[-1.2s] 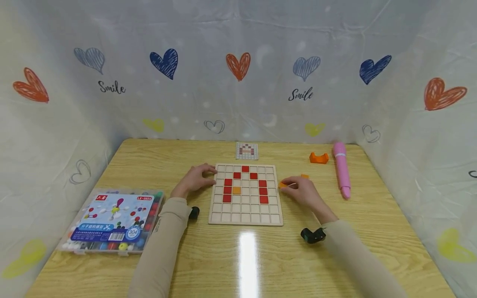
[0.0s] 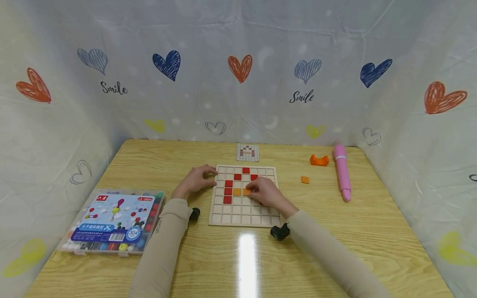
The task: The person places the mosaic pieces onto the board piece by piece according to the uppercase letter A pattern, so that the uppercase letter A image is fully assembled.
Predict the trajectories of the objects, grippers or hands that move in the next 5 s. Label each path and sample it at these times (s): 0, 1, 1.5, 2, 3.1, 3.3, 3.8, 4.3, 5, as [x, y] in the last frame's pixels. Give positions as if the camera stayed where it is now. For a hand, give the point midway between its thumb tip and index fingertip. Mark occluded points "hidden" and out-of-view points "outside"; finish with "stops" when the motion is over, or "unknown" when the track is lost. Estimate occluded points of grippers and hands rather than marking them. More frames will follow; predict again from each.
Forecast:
orange square mosaic tile: [305, 180] [305, 180] [305, 180] [305, 180] [305, 179] [305, 181] [305, 181] [299, 181] [263, 190]
right hand: [245, 192] [244, 192] [247, 188] [288, 185] [302, 179] [302, 181] [302, 180] [297, 181] [260, 191]

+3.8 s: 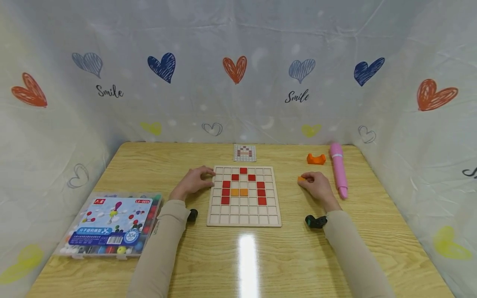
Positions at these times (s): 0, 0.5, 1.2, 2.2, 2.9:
orange square mosaic tile: [302, 180] [296, 180] [261, 190] [252, 192] [252, 192]
right hand: [299, 179] [294, 180] [257, 191] [249, 192] [250, 192]

